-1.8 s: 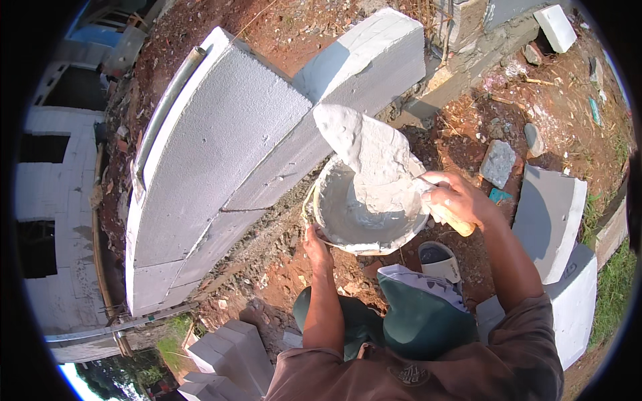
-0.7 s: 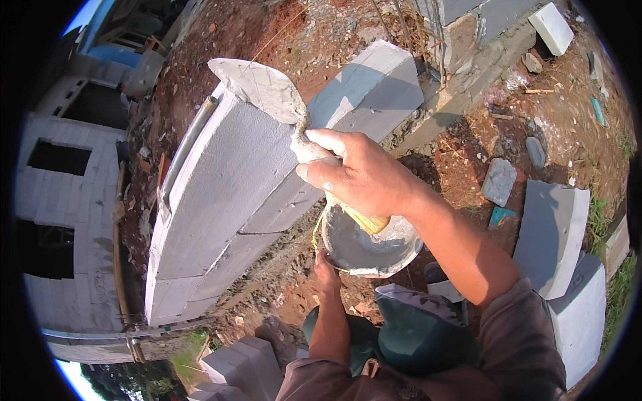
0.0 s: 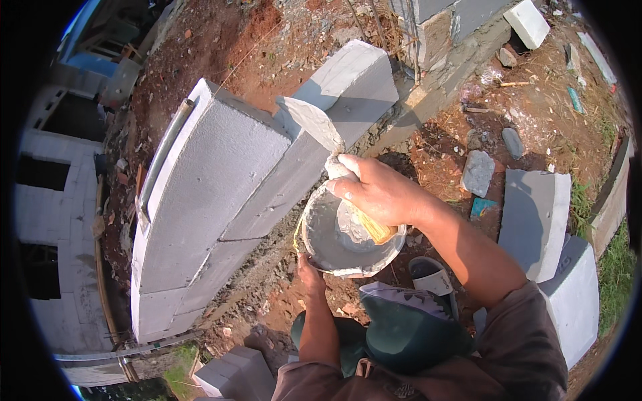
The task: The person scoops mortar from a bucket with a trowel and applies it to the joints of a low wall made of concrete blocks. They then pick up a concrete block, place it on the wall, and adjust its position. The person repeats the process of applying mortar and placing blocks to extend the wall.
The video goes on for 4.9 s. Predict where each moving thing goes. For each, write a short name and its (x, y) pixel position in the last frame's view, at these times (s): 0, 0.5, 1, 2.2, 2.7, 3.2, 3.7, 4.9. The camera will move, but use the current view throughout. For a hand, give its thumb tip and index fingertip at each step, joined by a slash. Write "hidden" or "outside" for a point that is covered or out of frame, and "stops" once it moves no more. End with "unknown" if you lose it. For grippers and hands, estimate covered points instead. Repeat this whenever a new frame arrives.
trowel with yellow wooden handle: (331, 152) (306, 94) (312, 75) (389, 207) (403, 86) (367, 72) (365, 55) (363, 275)
mortar bucket: (351, 231) (361, 220) (365, 217) (378, 202) (370, 217) (371, 217) (373, 215) (342, 238)
left hand: (299, 253)/(311, 252) (303, 250)/(315, 248) (303, 249)/(317, 248) (311, 235)/(324, 232) (303, 248)/(318, 243) (306, 247)/(321, 246) (308, 246)/(322, 245) (310, 259)/(329, 269)
right hand: (336, 189)/(341, 175) (323, 123)/(321, 117) (354, 88)/(352, 85) (397, 208)/(409, 205) (441, 107)/(440, 103) (410, 103)/(413, 81) (407, 76)/(406, 59) (497, 331)/(510, 310)

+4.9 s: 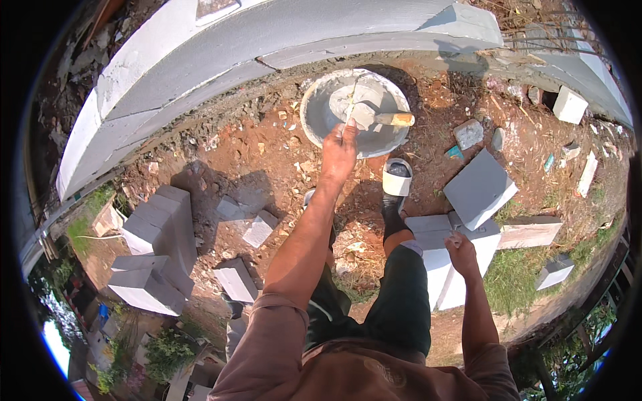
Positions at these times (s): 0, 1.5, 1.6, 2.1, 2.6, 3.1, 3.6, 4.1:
mortar bucket: (355, 112) (328, 141) stops
short gray concrete block: (480, 188) (488, 161) (491, 161) (563, 183) hidden hidden outside outside
left hand: (350, 124)/(353, 137) (464, 183)/(448, 145) (465, 184)/(451, 145) (503, 224)/(503, 95) unknown
right hand: (446, 238)/(452, 229) (444, 234)/(439, 231) (443, 247)/(437, 243) (460, 280)/(456, 273) (501, 236)/(505, 224) (508, 225)/(511, 215) stops

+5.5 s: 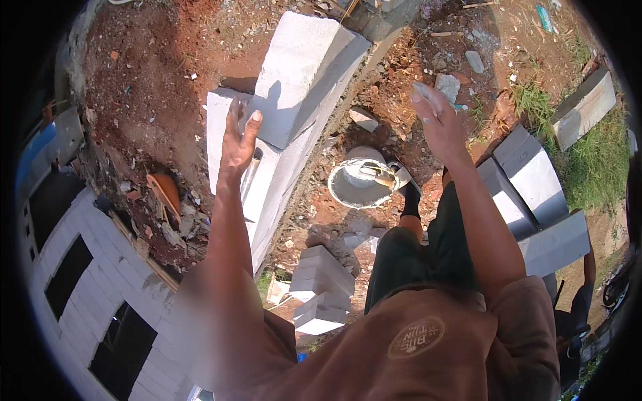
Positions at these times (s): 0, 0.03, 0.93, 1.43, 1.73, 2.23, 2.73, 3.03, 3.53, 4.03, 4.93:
metal-handled hatchet: (251, 170) (251, 170) hidden hidden hidden (261, 170) (283, 197) (342, 151) (293, 75) (300, 77) (302, 70)
left hand: (260, 114)/(234, 99) (266, 121)/(235, 102) (293, 142)/(253, 102) (268, 123)/(246, 110) (262, 127)/(240, 117) (249, 210)/(237, 198) (260, 229)/(253, 216) (273, 197)/(237, 174) (309, 116)/(272, 82) (307, 117)/(270, 85) unknown
right hand: (414, 98)/(419, 90) (400, 85)/(410, 75) (320, 40)/(331, 25) (322, 41)/(323, 29) (319, 41)/(325, 27) (373, 163)/(378, 162) (283, 229)/(268, 202) (362, 187)/(376, 175) (317, 114)/(332, 94) (322, 111)/(344, 106) (323, 106)/(343, 100)

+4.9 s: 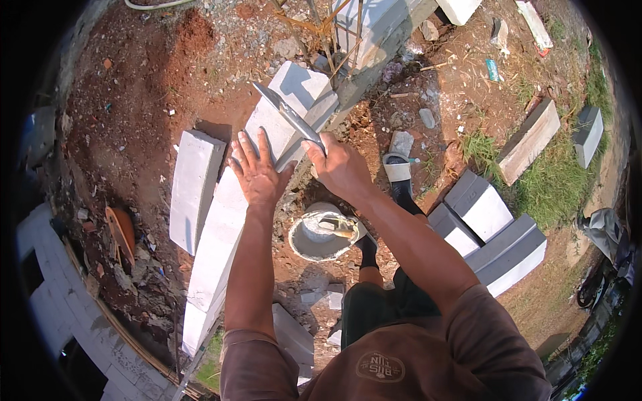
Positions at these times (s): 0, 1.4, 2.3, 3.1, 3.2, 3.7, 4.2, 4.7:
metal-handled hatchet: (291, 115) (479, 275) (474, 271) (434, 302) (404, 313) (228, 339) (197, 297) (201, 278)
right hand: (309, 147)/(323, 145) (466, 283)/(471, 286) (469, 288)/(471, 288) (447, 270)/(455, 270) (421, 270)/(428, 268) (258, 296)/(263, 283) (216, 264)/(211, 246) (225, 241)/(216, 228)

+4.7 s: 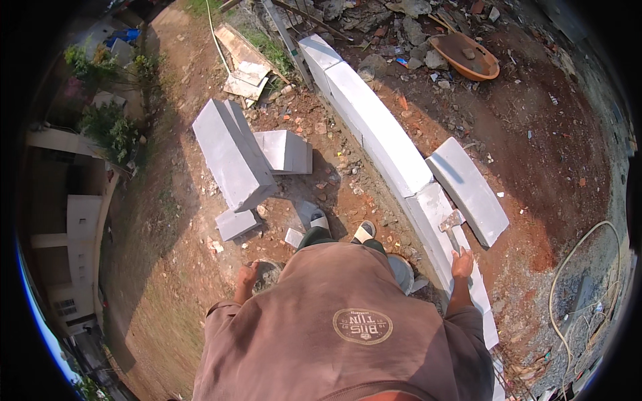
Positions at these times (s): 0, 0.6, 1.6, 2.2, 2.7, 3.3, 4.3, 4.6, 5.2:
left hand: (256, 262)/(254, 264) (280, 227)/(275, 227) (252, 187)/(256, 192) (274, 207)/(274, 214) (269, 166)/(267, 175) (262, 93)/(259, 101) (284, 53)/(287, 58) (266, 56)/(267, 62) (247, 106)/(246, 113)
right hand: (453, 254)/(462, 248) (467, 251)/(470, 253) (420, 178)/(423, 193) (442, 166)/(445, 176) (442, 181)/(439, 189) (402, 143)/(397, 154) (338, 54)/(343, 61) (313, 28)/(322, 31) (318, 31)/(326, 30)

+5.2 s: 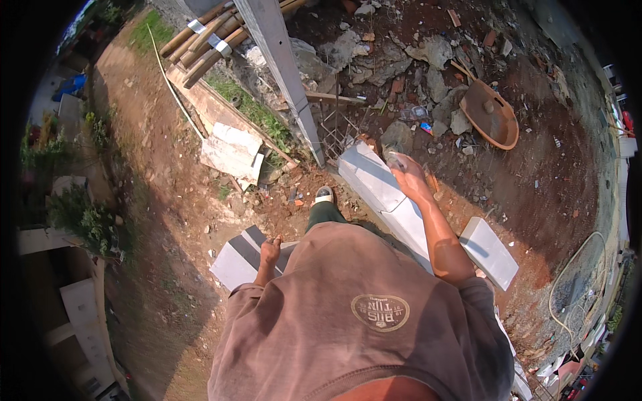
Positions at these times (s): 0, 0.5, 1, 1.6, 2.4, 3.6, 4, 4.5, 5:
left hand: (279, 235)/(278, 241) (269, 229)/(269, 233) (247, 206)/(248, 210) (295, 174)/(292, 176) (340, 165)/(334, 161) (358, 151)/(357, 151) (356, 155)/(353, 157) (339, 160)/(332, 160) (307, 150)/(304, 152)
right hand: (393, 165)/(396, 154) (369, 140)/(365, 127) (369, 137)/(372, 135) (367, 138)/(371, 136) (360, 137)/(369, 135) (376, 136)/(385, 139) (390, 152)/(398, 155) (372, 193)/(381, 195) (360, 181)/(365, 182)

